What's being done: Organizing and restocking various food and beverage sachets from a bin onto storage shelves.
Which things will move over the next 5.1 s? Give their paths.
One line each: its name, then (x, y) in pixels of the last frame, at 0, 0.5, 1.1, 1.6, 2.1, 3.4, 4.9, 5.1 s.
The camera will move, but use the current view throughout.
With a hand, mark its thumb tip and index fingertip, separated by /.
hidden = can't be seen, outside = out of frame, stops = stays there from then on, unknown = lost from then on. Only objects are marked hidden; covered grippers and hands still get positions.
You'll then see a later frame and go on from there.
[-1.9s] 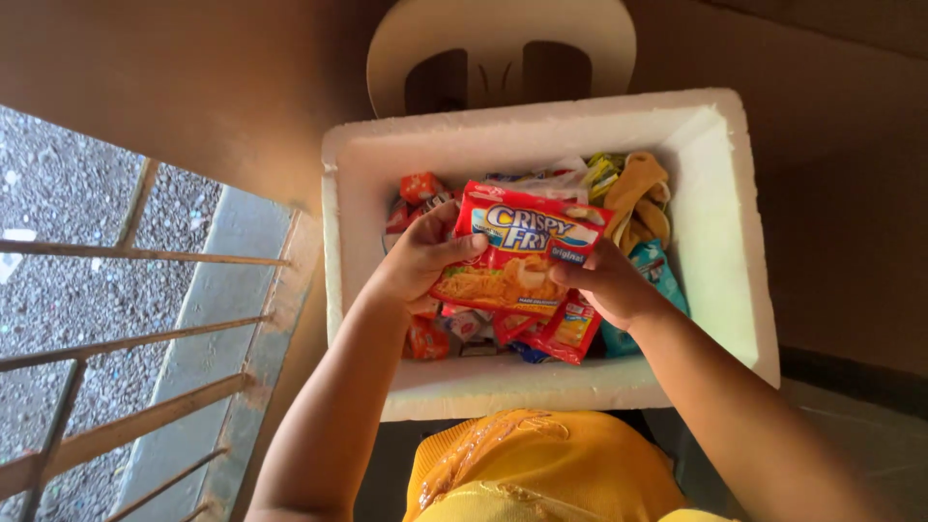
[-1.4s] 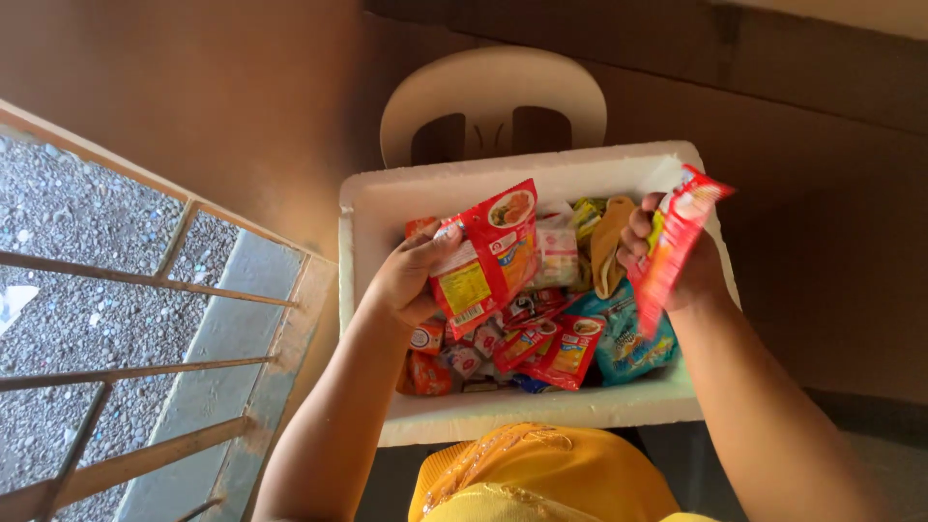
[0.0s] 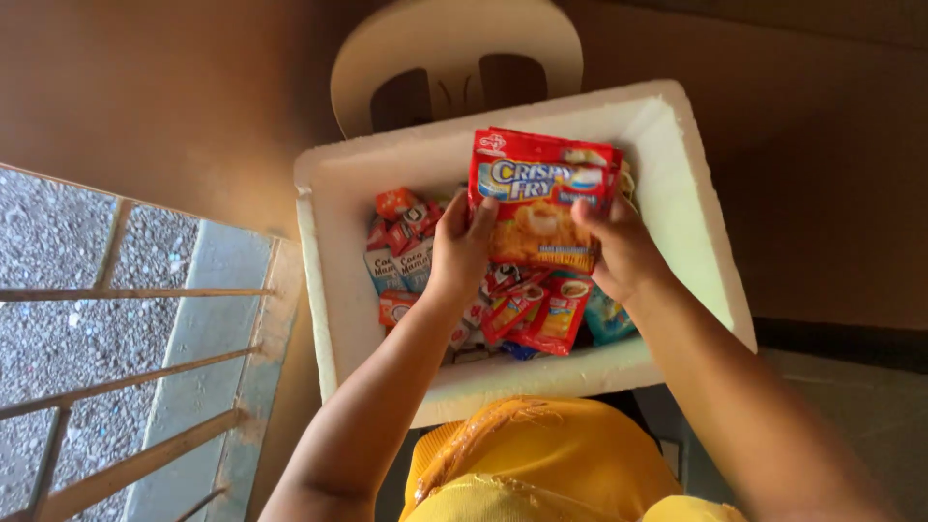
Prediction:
red Crispy Fry packet stack: (542, 200) (604, 273) (604, 242) (537, 217) (558, 175) outside hidden hidden
left hand: (497, 201)/(503, 200) (528, 319)/(511, 311) (494, 259)/(502, 245) (465, 215)/(485, 196) (482, 153)/(494, 142) outside (596, 126)/(601, 120) (550, 226)/(549, 225)
right hand: (590, 193)/(575, 173) (610, 279)/(625, 250) (599, 259)/(616, 226) (571, 221)/(577, 189) (649, 179)/(598, 136) outside (631, 128)/(621, 112) (566, 227)/(558, 219)

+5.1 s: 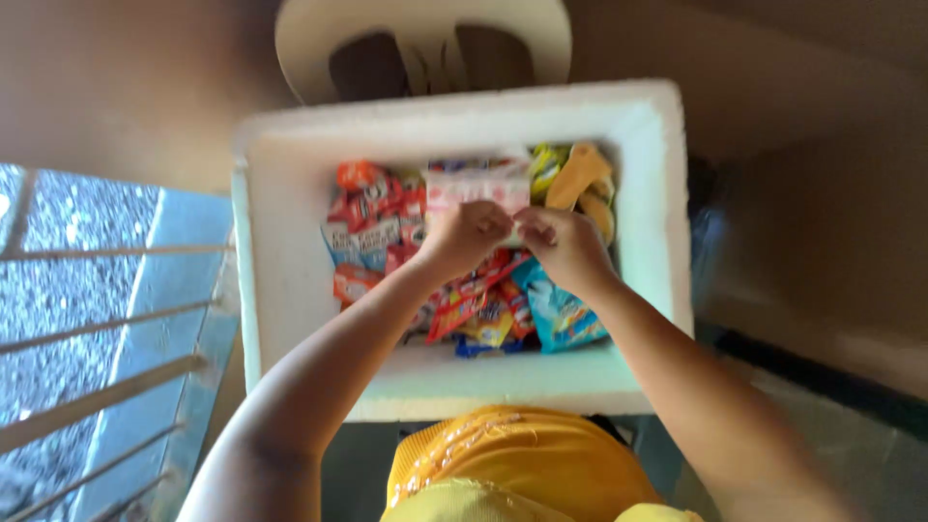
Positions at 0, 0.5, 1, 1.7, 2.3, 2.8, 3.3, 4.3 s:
red Crispy Fry packet stack: (471, 297) (488, 264) (479, 247) (580, 280) (516, 248) (579, 241) (579, 239) (527, 254)
left hand: (509, 227)/(508, 225) (452, 280)/(457, 266) (488, 245)/(493, 231) (473, 263)/(466, 257) (503, 233)/(510, 235) (508, 283)/(498, 271) (500, 284)/(487, 263) (414, 246)/(395, 176)
right hand: (524, 233)/(517, 223) (517, 295)/(517, 284) (515, 275)/(546, 221) (600, 284)/(598, 260) (530, 268)/(532, 222) (589, 254)/(592, 231) (590, 248)/(594, 229) (562, 243)/(546, 220)

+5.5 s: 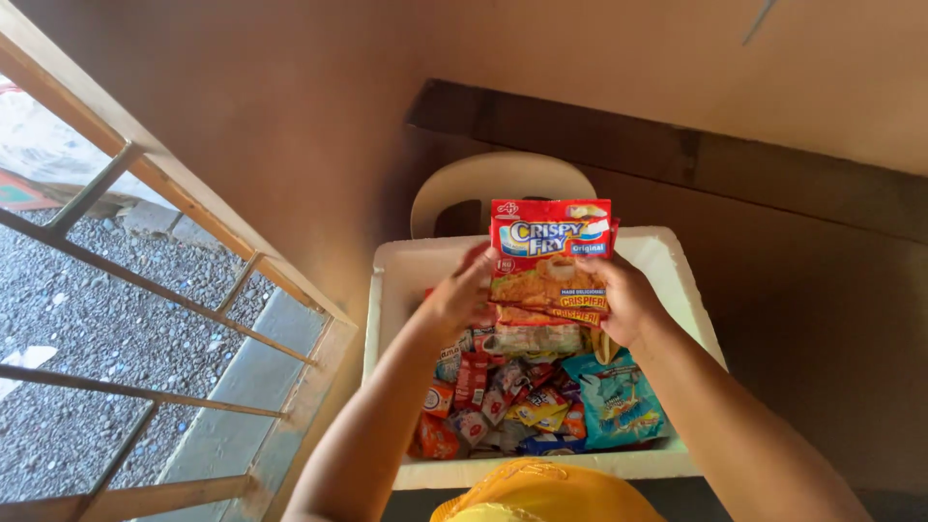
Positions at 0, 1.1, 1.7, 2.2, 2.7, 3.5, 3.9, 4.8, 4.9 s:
red Crispy Fry packet stack: (551, 258) (715, 200) outside outside outside hidden hidden hidden hidden
teal snack pouch: (619, 402) (619, 402) (619, 402) (619, 402) (619, 402) (619, 402) (659, 398) stops
left hand: (490, 253)/(495, 255) (689, 215)/(665, 165) outside outside outside (564, 377)/(569, 372) (519, 406)/(518, 386) (546, 399)/(545, 392) (526, 412)/(525, 411)
right hand: (579, 259)/(566, 251) (764, 201)/(805, 160) outside outside outside (601, 354)/(596, 336) (628, 445)/(615, 422) (640, 431)/(654, 428) (641, 426)/(655, 427)

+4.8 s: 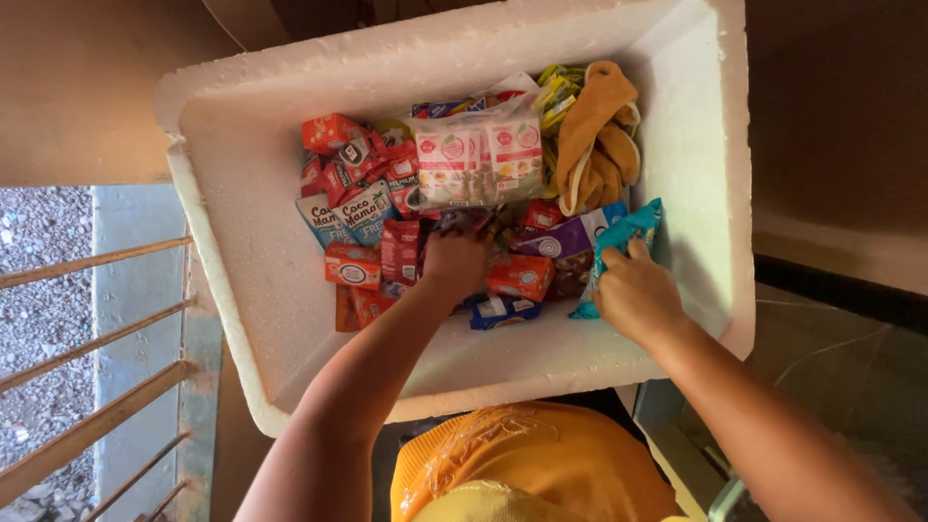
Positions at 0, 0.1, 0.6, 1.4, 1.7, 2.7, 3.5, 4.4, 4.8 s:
teal snack pouch: (621, 246) (623, 247) (622, 253) (617, 259) (616, 262) (585, 252) (531, 247) (573, 300) (470, 318)
Curly Tops chocolate bag: (570, 244) (570, 244) (570, 244) (570, 244) (572, 276) (747, 210) (658, 280) hidden hidden
left hand: (484, 263)/(483, 251) (463, 280)/(462, 274) (565, 274)/(555, 241) (470, 262)/(469, 262) (551, 279)/(539, 248) (571, 254)/(551, 236) (530, 245)/(497, 208) (456, 230)/(436, 148) (406, 222)/(510, 154)
right hand: (595, 300)/(613, 293) (596, 292)/(614, 289) (592, 285)/(607, 284) (593, 269)/(592, 267) (600, 271)/(598, 263) (674, 224)/(680, 199) (595, 238)/(590, 213) (615, 240)/(620, 143) (866, 297)/(676, 162)

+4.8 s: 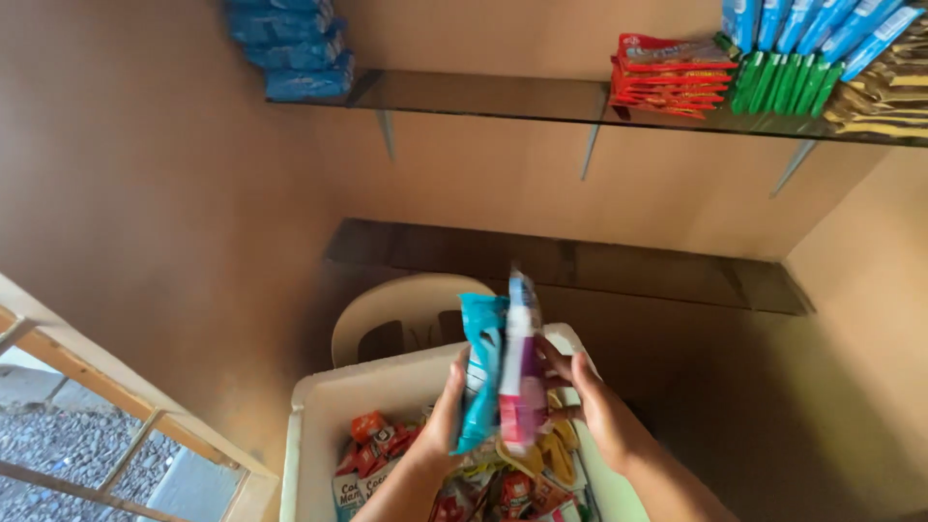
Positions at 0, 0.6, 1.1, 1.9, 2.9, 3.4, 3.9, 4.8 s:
teal snack pouch: (480, 370) (468, 375) (526, 416) (711, 324) (758, 293) (754, 265) stops
Curly Tops chocolate bag: (521, 362) (529, 360) (557, 355) (738, 279) (790, 254) (765, 236) stops
clear pack of pink-and-white sachets: (482, 396) (482, 396) (482, 396) (482, 396) (482, 396) (482, 396) (482, 396) (502, 452)
left hand: (458, 360)/(495, 354) (477, 352)/(505, 359) (552, 374)/(531, 340) (730, 297)/(714, 284) (778, 276)/(730, 256) (657, 304)/(656, 302) (451, 399)/(450, 395) (517, 507)/(501, 494)
right hand: (584, 354)/(543, 340) (564, 386)/(534, 375) (600, 364)/(587, 351) (769, 308)/(760, 294) (789, 283)/(799, 265) (686, 308)/(688, 282) (497, 413)/(491, 402) (511, 444)/(494, 454)

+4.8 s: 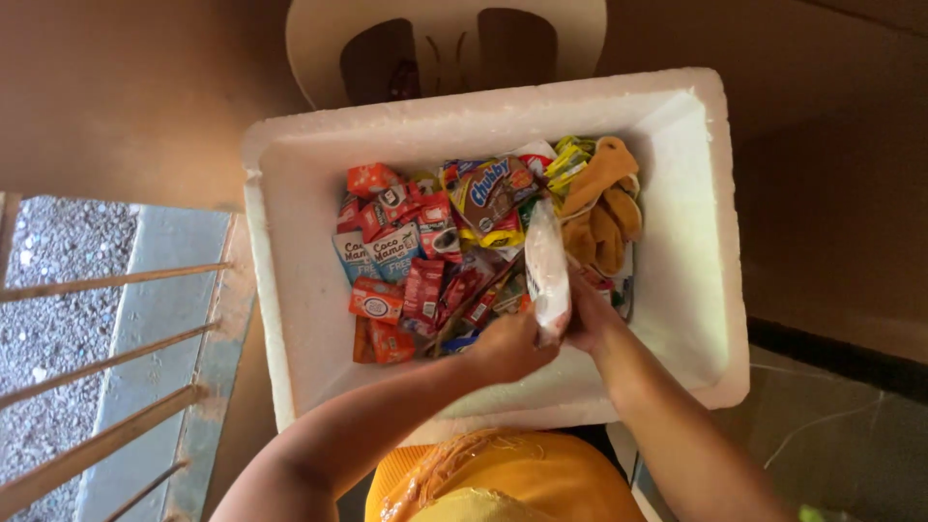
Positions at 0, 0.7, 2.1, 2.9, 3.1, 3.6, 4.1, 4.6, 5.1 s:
clear pack of pink-and-white sachets: (547, 270) (569, 304) outside outside outside hidden hidden hidden hidden
orange cloth: (600, 206) (600, 206) (600, 206) (600, 206) (600, 206) (600, 206) (631, 164) (559, 305) (551, 295)
brown Chubby candy bag: (490, 199) (514, 233) hidden (516, 260) stops
bunch of yellow sachets: (568, 162) (568, 162) (568, 162) (568, 162) (568, 162) (568, 162) (568, 162) (568, 162) (627, 160)
left hand: (556, 344)/(538, 318) (519, 270)/(524, 218) outside outside outside outside (616, 247)/(630, 218) (549, 346)/(553, 344) (600, 208)/(600, 189)
right hand: (560, 260)/(535, 262) (564, 305)/(579, 278) outside outside outside outside (628, 204)/(634, 180) (561, 299)/(552, 286) (634, 188)/(675, 142)

